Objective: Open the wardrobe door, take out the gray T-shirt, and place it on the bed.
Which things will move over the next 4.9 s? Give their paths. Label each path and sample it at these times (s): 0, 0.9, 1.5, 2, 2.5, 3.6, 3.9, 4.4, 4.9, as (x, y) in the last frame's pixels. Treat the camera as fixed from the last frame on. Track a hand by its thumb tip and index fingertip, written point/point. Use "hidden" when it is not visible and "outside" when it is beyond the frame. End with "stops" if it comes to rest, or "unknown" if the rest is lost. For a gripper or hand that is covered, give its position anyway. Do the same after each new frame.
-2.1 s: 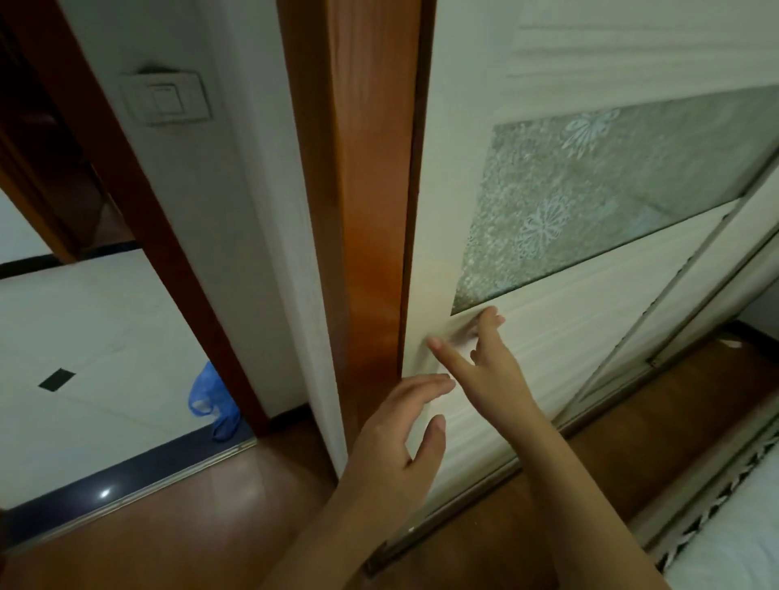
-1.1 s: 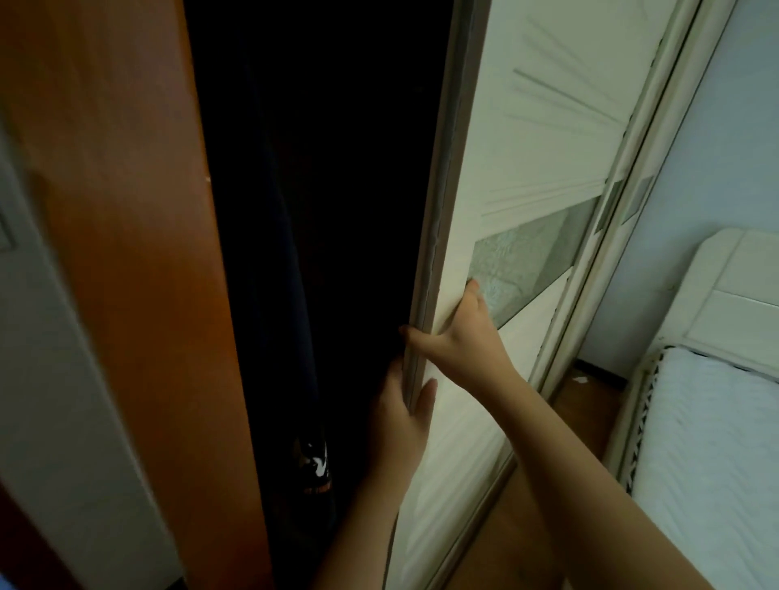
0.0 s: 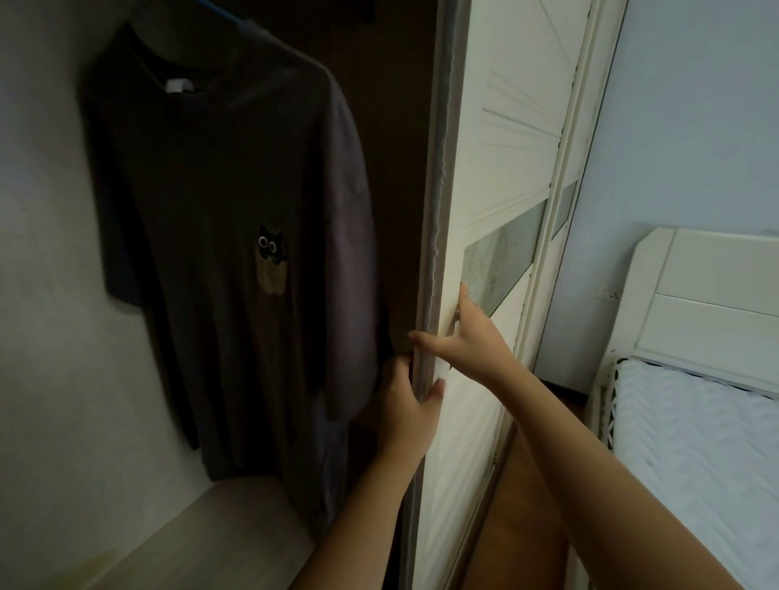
white sliding wardrobe door: (499, 262) (514, 237) (478, 138) (478, 138) (478, 138) (478, 138) (478, 138) hidden hidden
gray T-shirt on blue hanger: (231, 280) (231, 280) (231, 280) (226, 262) (248, 225) (624, 542) outside hidden hidden
left hand: (445, 375)/(418, 347) (472, 356)/(441, 312) (224, 224)/(227, 200) (119, 193)/(119, 161) (119, 52)/(122, 27) (595, 297)/(581, 303) outside unknown
right hand: (401, 331)/(447, 280) (430, 306)/(467, 265) (320, 77)/(336, 65) (281, 24)/(286, 55) outside/(368, 1) outside unknown

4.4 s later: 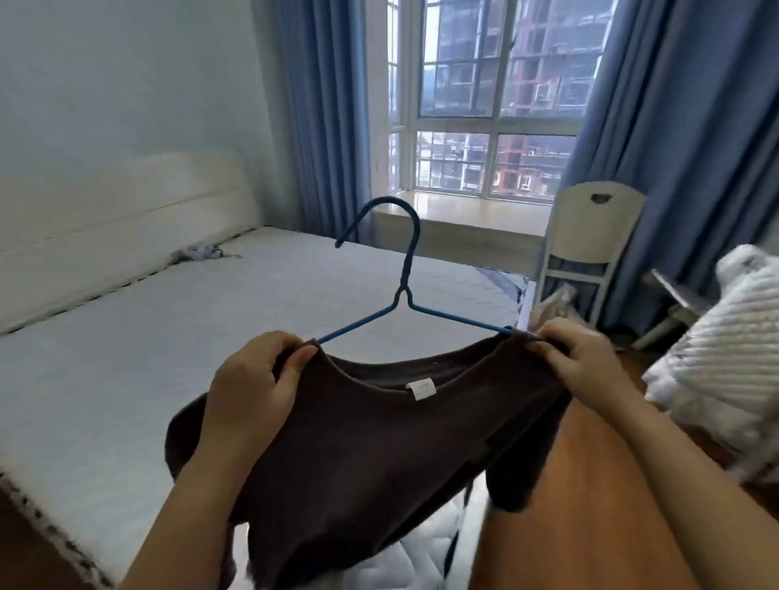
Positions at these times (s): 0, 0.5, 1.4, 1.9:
gray T-shirt on blue hanger: (371, 462) (694, 494) (634, 375) (607, 299)
left hand: (307, 351)/(305, 351) (656, 371)/(653, 375) (585, 273)/(586, 278) (572, 239)/(574, 242)
right hand: (526, 344)/(532, 351) outside (729, 280)/(736, 283) (655, 231)/(657, 233)

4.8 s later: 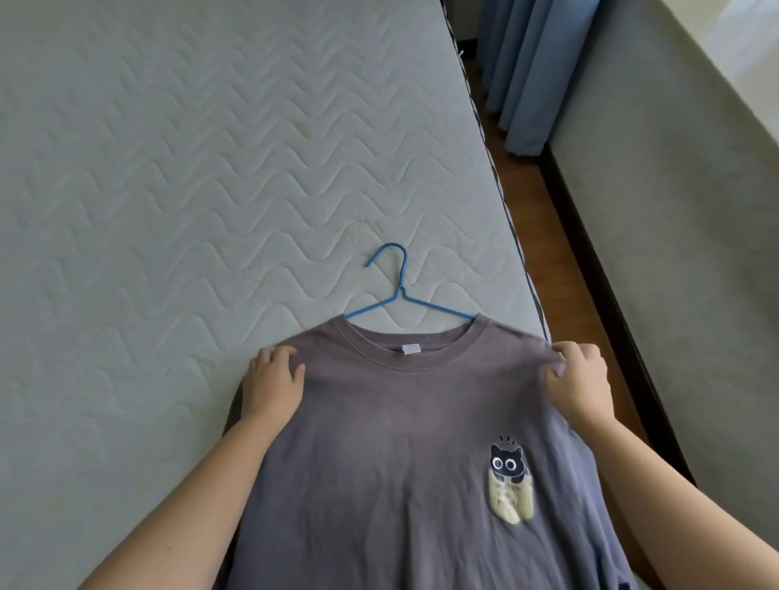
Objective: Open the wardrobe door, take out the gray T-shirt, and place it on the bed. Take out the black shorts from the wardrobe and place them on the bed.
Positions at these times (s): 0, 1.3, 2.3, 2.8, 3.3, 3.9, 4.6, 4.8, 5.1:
gray T-shirt on blue hanger: (414, 511) outside outside stops
left hand: (297, 366)/(288, 353) outside unknown
right hand: (552, 362)/(556, 345) outside outside outside unknown

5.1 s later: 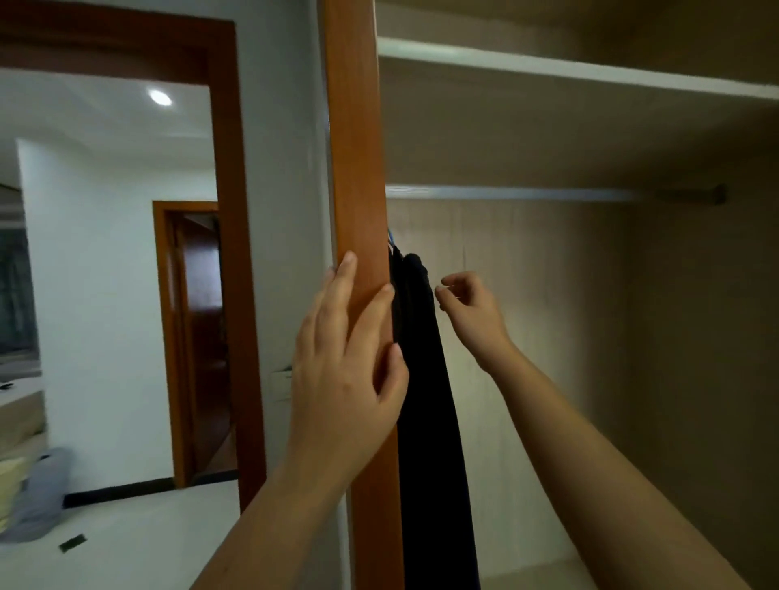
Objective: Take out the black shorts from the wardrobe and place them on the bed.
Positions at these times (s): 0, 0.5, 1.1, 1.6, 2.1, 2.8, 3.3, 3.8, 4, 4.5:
black shorts on purple hanger: (436, 438) (452, 403) (461, 392) (497, 446) outside outside hidden hidden hidden hidden
left hand: (394, 339)/(385, 280) (399, 344)/(385, 278) (398, 344)/(386, 281) (438, 381)/(436, 333) (572, 459)/(567, 420) outside/(710, 568) unknown
right hand: (436, 285)/(438, 280) (432, 267)/(439, 272) (453, 245)/(442, 260) (541, 270)/(526, 291) outside unknown

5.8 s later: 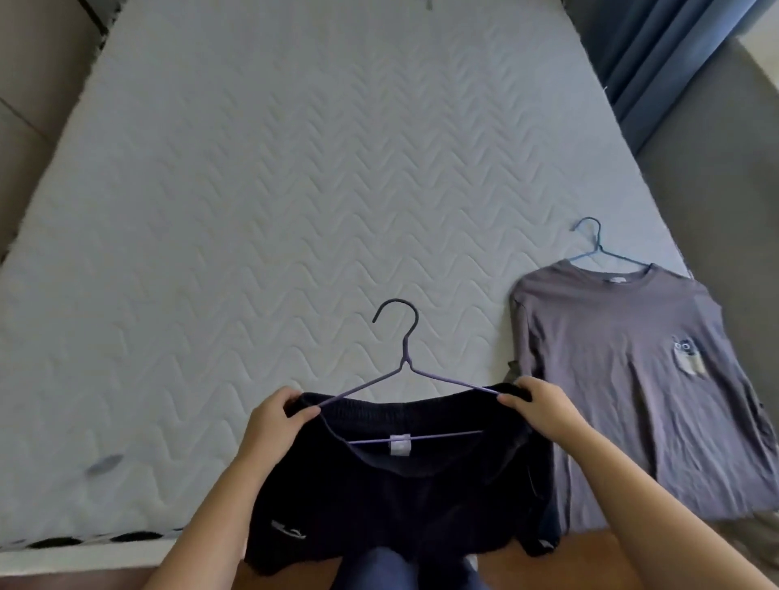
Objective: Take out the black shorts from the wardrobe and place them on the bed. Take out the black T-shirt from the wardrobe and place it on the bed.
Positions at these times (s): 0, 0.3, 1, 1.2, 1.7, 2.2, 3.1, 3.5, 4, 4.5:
black shorts on purple hanger: (402, 493) (405, 441) (407, 409) (405, 409) (382, 410) (382, 410) (382, 410) hidden hidden hidden
left hand: (318, 406)/(311, 404) (334, 332)/(330, 336) (345, 299)/(340, 305) (343, 300)/(337, 301) (330, 374)/(329, 369) (281, 563)/(289, 552) unknown
right hand: (497, 395)/(514, 405) (474, 333)/(489, 342) (455, 299)/(465, 307) (460, 301)/(469, 301) (472, 385)/(479, 373) (501, 485)/(501, 487) outside outside outside outside

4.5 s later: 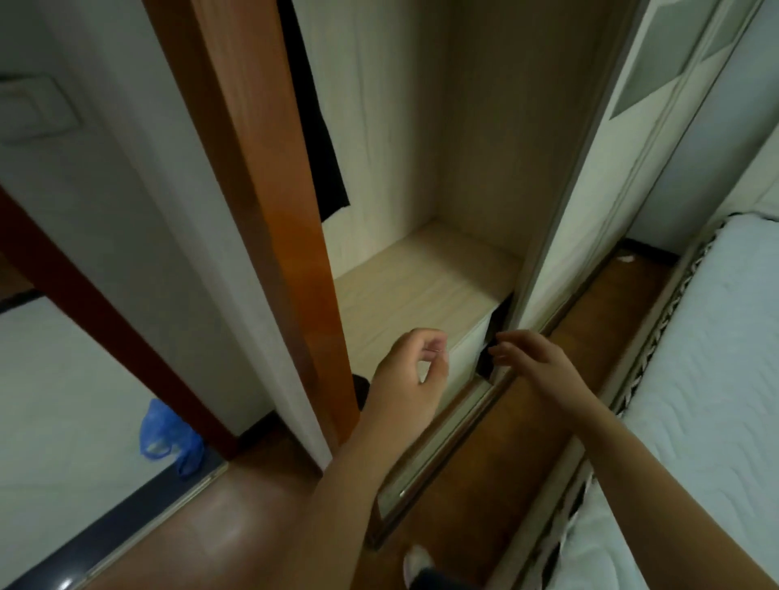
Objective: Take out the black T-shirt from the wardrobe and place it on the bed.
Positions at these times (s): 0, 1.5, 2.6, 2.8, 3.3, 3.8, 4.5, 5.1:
black T-shirt on blue hanger: (314, 134) (284, 1) (385, 2) (441, 43) (596, 171) outside hidden hidden
left hand: (449, 350)/(454, 331) outside outside outside (559, 10)/outside (667, 153)/(661, 149) unknown
right hand: (500, 344)/(491, 334) outside outside outside outside unknown

